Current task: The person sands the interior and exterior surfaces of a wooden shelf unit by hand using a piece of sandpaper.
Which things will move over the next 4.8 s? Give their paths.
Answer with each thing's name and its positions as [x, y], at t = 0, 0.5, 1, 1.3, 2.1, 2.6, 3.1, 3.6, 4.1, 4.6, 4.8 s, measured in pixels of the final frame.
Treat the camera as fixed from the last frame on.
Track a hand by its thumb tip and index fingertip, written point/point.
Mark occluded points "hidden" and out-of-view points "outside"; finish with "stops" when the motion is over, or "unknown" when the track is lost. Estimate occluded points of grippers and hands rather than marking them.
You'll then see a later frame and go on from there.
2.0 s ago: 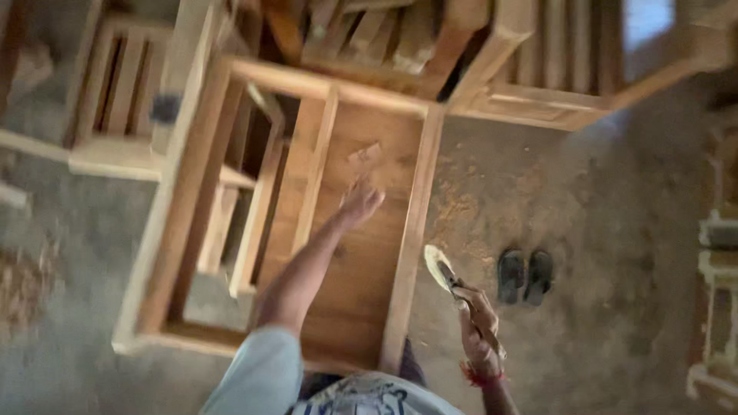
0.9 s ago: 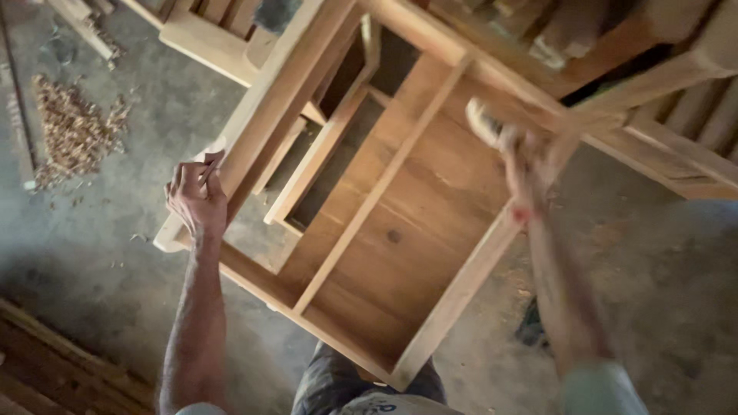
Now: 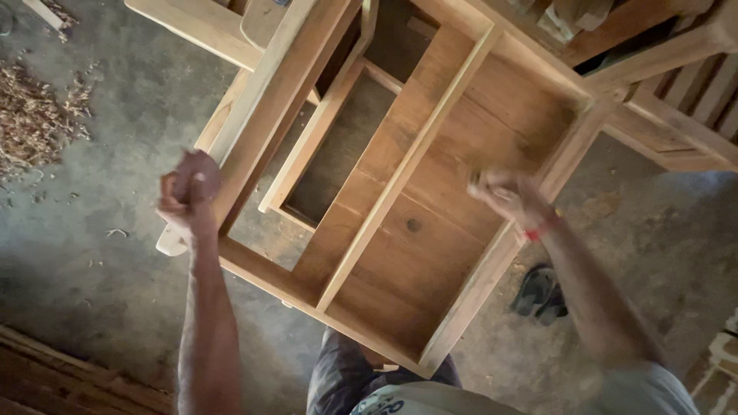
piece of sandpaper: [198, 173] [192, 146] [191, 148] [191, 131] [189, 128] [189, 124] [192, 131] [196, 136] [187, 130] stops
wooden-handled paintbrush: [484, 184] [366, 192] [344, 208] [422, 99] [470, 6] [498, 0] outside [498, 9] [478, 0] [425, 61] [460, 66]
wooden shelf unit: [398, 173] [408, 174] [387, 172] [382, 172] [375, 165] [374, 161] [375, 165] [380, 165] [371, 165] [368, 166] [369, 155]
left hand: [197, 174]/[191, 176] [194, 163]/[191, 165] [192, 146]/[193, 158] [199, 140]/[194, 144] [201, 140]/[196, 144] [203, 138]/[200, 142] [202, 141]/[197, 143] [204, 144]/[200, 147] [200, 143]/[196, 146] stops
right hand: [482, 183]/[486, 189] [378, 189]/[376, 201] [338, 214]/[343, 216] [421, 100]/[422, 96] [471, 13]/[471, 15] [499, 8]/[514, 12] outside [476, 7]/outside [478, 1]/[483, 10] [433, 74]/[422, 60] [451, 64]/[460, 59]

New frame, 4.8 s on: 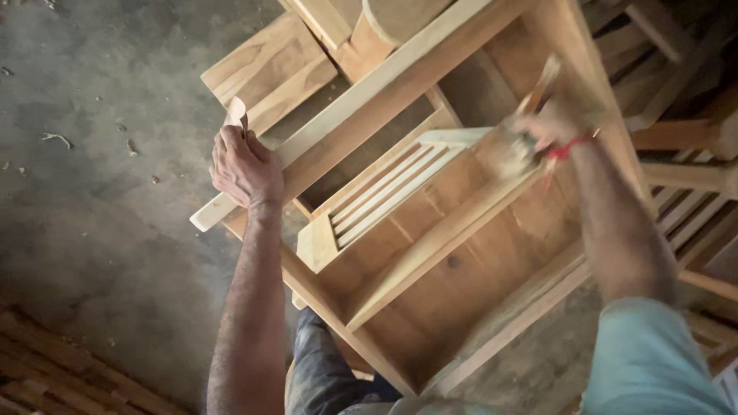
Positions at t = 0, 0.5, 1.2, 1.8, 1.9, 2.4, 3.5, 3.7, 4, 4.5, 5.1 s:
piece of sandpaper: [236, 113] hidden hidden hidden hidden [246, 102] [249, 111] [249, 112] [251, 114] [249, 122] [258, 121]
wooden-handled paintbrush: [525, 129] [490, 132] [332, 265] [453, 199] [530, 145] [527, 150] [590, 116] [598, 85] [567, 87] [403, 181] [465, 149]
wooden shelf unit: [444, 207] [432, 217] [434, 220] [429, 229] [430, 233] [430, 217] [437, 218] [442, 216] [451, 212] [462, 226] [467, 234]
left hand: [250, 133]/[242, 135] [262, 128]/[258, 120] [277, 133]/[269, 128] [268, 137]/[257, 125] [269, 137]/[255, 123] [259, 123]/[250, 120] [261, 131]/[253, 128] [259, 131]/[253, 132] [265, 137]/[258, 134] [261, 141]/[252, 137] [274, 145]/[263, 138]
right hand: [518, 125]/[524, 121] [483, 194]/[483, 191] [333, 282]/[331, 276] [441, 233]/[441, 229] [482, 205]/[482, 199] [519, 162]/[516, 155] [572, 93]/[606, 86] [592, 82]/[617, 76] [580, 75]/[578, 62] [387, 179]/[385, 164] [484, 135]/[471, 121]

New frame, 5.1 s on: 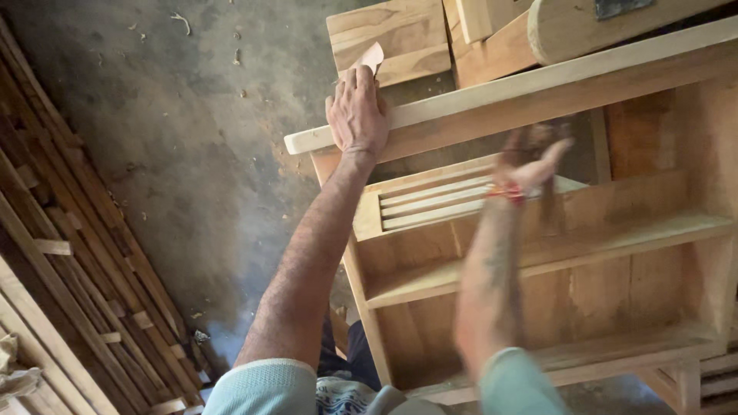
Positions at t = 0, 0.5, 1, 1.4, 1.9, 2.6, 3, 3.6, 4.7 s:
wooden-handled paintbrush: [542, 156] [392, 189] [421, 180] [731, 67] [723, 99] [645, 98] [441, 166] [508, 150] [440, 217]
wooden shelf unit: [536, 231] [524, 222] [522, 212] [526, 211] [528, 205] [527, 195] [531, 202] [524, 213] [526, 227]
left hand: [375, 88]/[368, 77] [370, 92]/[363, 78] [362, 75]/[358, 77] [368, 71]/[363, 70] [365, 74]/[358, 74] [367, 69]/[358, 76] [366, 79]/[359, 75] [368, 78]/[363, 77] [375, 81]/[369, 74]
right hand: [570, 146]/[559, 130] [378, 174]/[373, 166] [418, 188]/[412, 167] outside [717, 92]/outside [682, 56]/[702, 57] [442, 153]/[442, 143] [524, 139]/[520, 132] [416, 220]/[411, 218]

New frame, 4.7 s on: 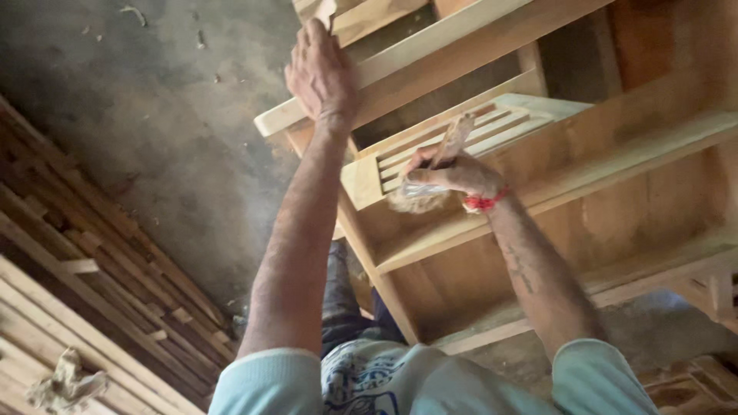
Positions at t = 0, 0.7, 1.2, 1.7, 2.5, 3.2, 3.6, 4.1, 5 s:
piece of sandpaper: [326, 13] [308, 22] [299, 6] [303, 2] [305, 6] outside outside outside outside
wooden-handled paintbrush: [431, 173] [579, 104] [480, 142] [628, 91] outside [647, 37] [571, 98] [416, 154] [426, 185]
wooden shelf unit: [525, 167] [506, 172] [508, 161] [508, 162] [517, 163] [515, 156] [515, 155] [517, 155] [510, 165]
left hand: [328, 35]/[320, 29] [316, 49]/[308, 44] [309, 31]/[300, 35] [312, 26]/[303, 34] [313, 34]/[306, 38] [317, 28]/[311, 34] [323, 20]/[314, 17] [327, 23]/[317, 14] [319, 29]/[308, 19]
right hand: [406, 181]/[400, 180] [546, 106]/[556, 109] [467, 139]/[477, 136] [602, 74]/[619, 83] [728, 29]/outside [635, 42]/[655, 35] [542, 117]/[555, 108] [392, 154]/[400, 158] [412, 181]/[414, 184]

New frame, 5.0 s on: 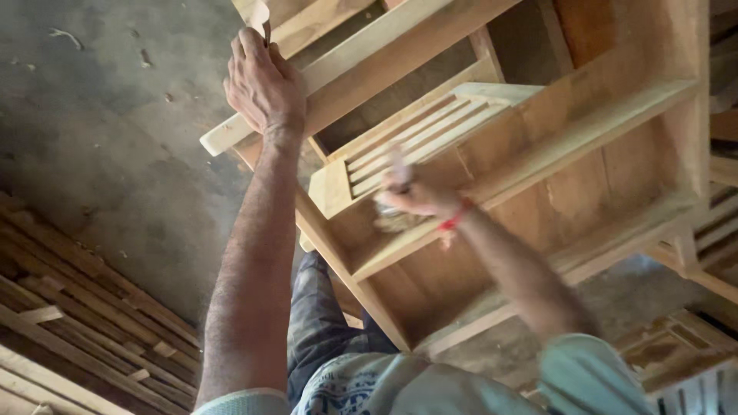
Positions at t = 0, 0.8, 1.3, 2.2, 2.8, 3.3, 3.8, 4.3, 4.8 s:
piece of sandpaper: [259, 18] [324, 150] [356, 216] [356, 258] [350, 282] [379, 334] [375, 341] [419, 350] [422, 343]
wooden-handled paintbrush: [398, 194] [435, 263] [467, 294] [456, 301] [450, 306] [571, 270] [522, 250] [725, 190] [586, 231]
wooden shelf unit: [479, 167] [492, 185] outside stops
left hand: [271, 48]/[258, 40] [247, 31]/[240, 28] [345, 234]/[341, 230] [358, 254]/[350, 250] [346, 285]/[340, 278] [377, 332]/[371, 327] [377, 341]/[370, 335] [416, 351]/[411, 351] [422, 348]/[416, 346]
right hand: [383, 191]/[386, 193] [433, 269]/[427, 259] [495, 282]/[472, 269] [441, 301]/[442, 291] [441, 314]/[445, 306] [563, 280]/[558, 267] [518, 268]/[514, 260] [700, 196]/[698, 185] [585, 238]/[583, 229]

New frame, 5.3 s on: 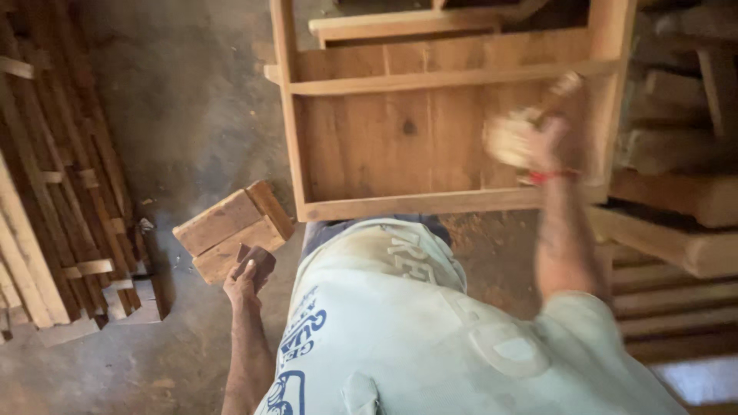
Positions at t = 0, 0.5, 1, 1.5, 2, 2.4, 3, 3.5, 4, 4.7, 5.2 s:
piece of sandpaper: [256, 263] [254, 259] [255, 254] [253, 265] [243, 274] [264, 294] [254, 260] [256, 279] [256, 297] [255, 279] [256, 276]
wooden-handled paintbrush: [530, 124] [519, 133] [335, 175] [554, 94] [303, 146] [502, 104] [428, 117] [414, 108] [303, 120] [314, 179] [496, 140]
left hand: [252, 262]/[249, 261] [251, 262]/[248, 259] [251, 254]/[247, 255] [249, 261]/[245, 263] [241, 275]/[238, 277] [260, 289]/[256, 289] [251, 261]/[248, 261] [256, 279]/[253, 280] [256, 301]/[254, 300] [254, 278]/[251, 280] [257, 278]/[253, 279]
right hand: [499, 117]/[507, 117] [514, 124]/[519, 127] [342, 174]/[338, 166] [537, 92]/[545, 90] [298, 149]/[294, 145] [492, 101]/[489, 104] [428, 120]/[425, 122] [423, 123]/[418, 116] [304, 127]/[302, 120] [310, 190]/[308, 185] [494, 107]/[494, 99]

